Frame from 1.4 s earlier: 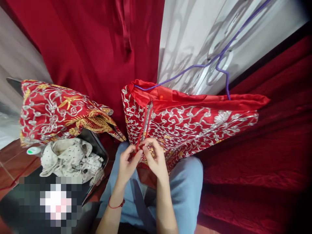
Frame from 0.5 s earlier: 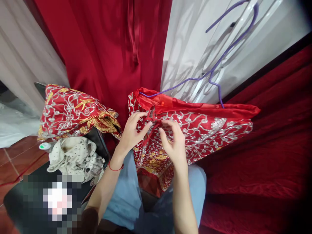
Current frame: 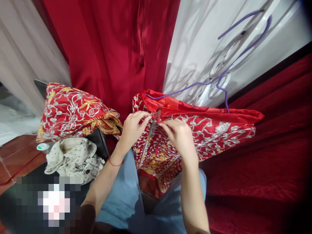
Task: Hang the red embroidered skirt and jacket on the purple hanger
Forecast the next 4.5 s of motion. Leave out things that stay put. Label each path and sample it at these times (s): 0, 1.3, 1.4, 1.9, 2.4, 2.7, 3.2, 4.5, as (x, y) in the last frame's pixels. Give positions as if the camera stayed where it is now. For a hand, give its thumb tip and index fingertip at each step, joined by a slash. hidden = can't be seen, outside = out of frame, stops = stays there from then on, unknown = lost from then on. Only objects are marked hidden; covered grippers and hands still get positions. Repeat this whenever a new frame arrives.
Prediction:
red embroidered skirt: (173, 143) (178, 148) (177, 148) (177, 152) (176, 146) (178, 151) (178, 148) (182, 147)
left hand: (150, 116)/(151, 117) (165, 132)/(160, 131) (162, 132)/(158, 131) (160, 114)/(160, 116) (142, 99)/(143, 98) (143, 102)/(141, 103) (140, 96)/(142, 96) (145, 105)/(139, 95)
right hand: (160, 123)/(159, 126) (168, 124)/(161, 123) (165, 129)/(156, 129) (166, 117)/(163, 113) (183, 111)/(180, 115) (183, 109)/(181, 111) (192, 118)/(186, 117) (273, 130)/(259, 140)

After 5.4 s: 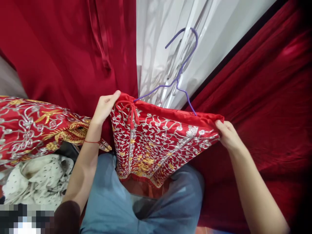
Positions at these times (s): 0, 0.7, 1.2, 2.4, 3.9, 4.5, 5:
red embroidered skirt: (156, 142) (153, 139) (154, 137) (143, 160) (139, 176) (149, 158) (147, 169)
red and gold embroidered jacket: (41, 129) (41, 129) (41, 129) (29, 130) (100, 130) (93, 146) (148, 99)
right hand: (214, 121)/(211, 129) (211, 122)/(211, 128) (205, 118)/(205, 124) (29, 150)/(12, 132) (97, 125)/(111, 124) (179, 115)/(181, 117) (159, 99)/(155, 114)

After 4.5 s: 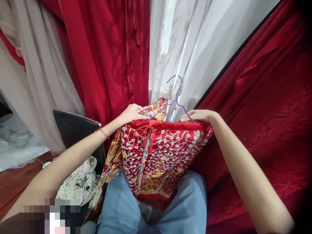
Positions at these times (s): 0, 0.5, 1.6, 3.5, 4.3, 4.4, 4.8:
red embroidered skirt: (158, 153) (158, 154) (158, 154) (159, 158) (158, 157) (159, 158) (159, 160)
red and gold embroidered jacket: (119, 143) (157, 112) (120, 117) (125, 109) (121, 125) (122, 127) (120, 110)
left hand: (149, 117)/(141, 116) (162, 111)/(157, 111) (126, 94)/(117, 96) (121, 89)/(117, 91) (114, 107)/(114, 107) unknown
right hand: (179, 122)/(181, 125) (165, 111)/(163, 122) unknown

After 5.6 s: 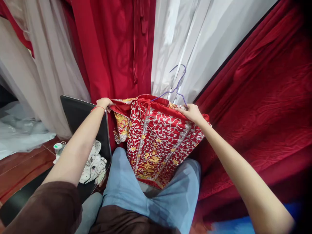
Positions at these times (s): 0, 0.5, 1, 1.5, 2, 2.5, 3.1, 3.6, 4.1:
red embroidered skirt: (160, 143) (160, 142) (162, 142) (162, 143) (164, 151) stops
red and gold embroidered jacket: (124, 114) (122, 118) (122, 119) (128, 122) (143, 124) (139, 119) (152, 108) (151, 109) (162, 120)
left hand: (120, 102)/(114, 103) (111, 104)/(110, 107) (117, 100)/(109, 110) (135, 119)/(128, 119) (170, 111)/(158, 118) (184, 99)/(182, 100) (180, 101)/(180, 101) (185, 105)/(183, 99) unknown
right hand: (175, 108)/(184, 112) (175, 108)/(185, 113) (176, 108)/(186, 112) (176, 109)/(185, 113) (178, 107)/(183, 114) (186, 110)/(187, 111) (184, 110)/(190, 107) (195, 120)/(195, 118) (191, 134)/(187, 125)

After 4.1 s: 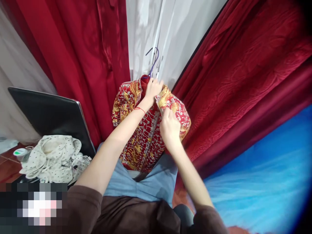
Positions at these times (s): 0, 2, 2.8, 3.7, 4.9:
red and gold embroidered jacket: (141, 107) (141, 118) (140, 117) (144, 120) (142, 115)
right hand: (168, 117)/(165, 109) (152, 111)/(153, 112) (147, 110)/(149, 111) (140, 114)/(141, 122) (143, 145)/(144, 148)

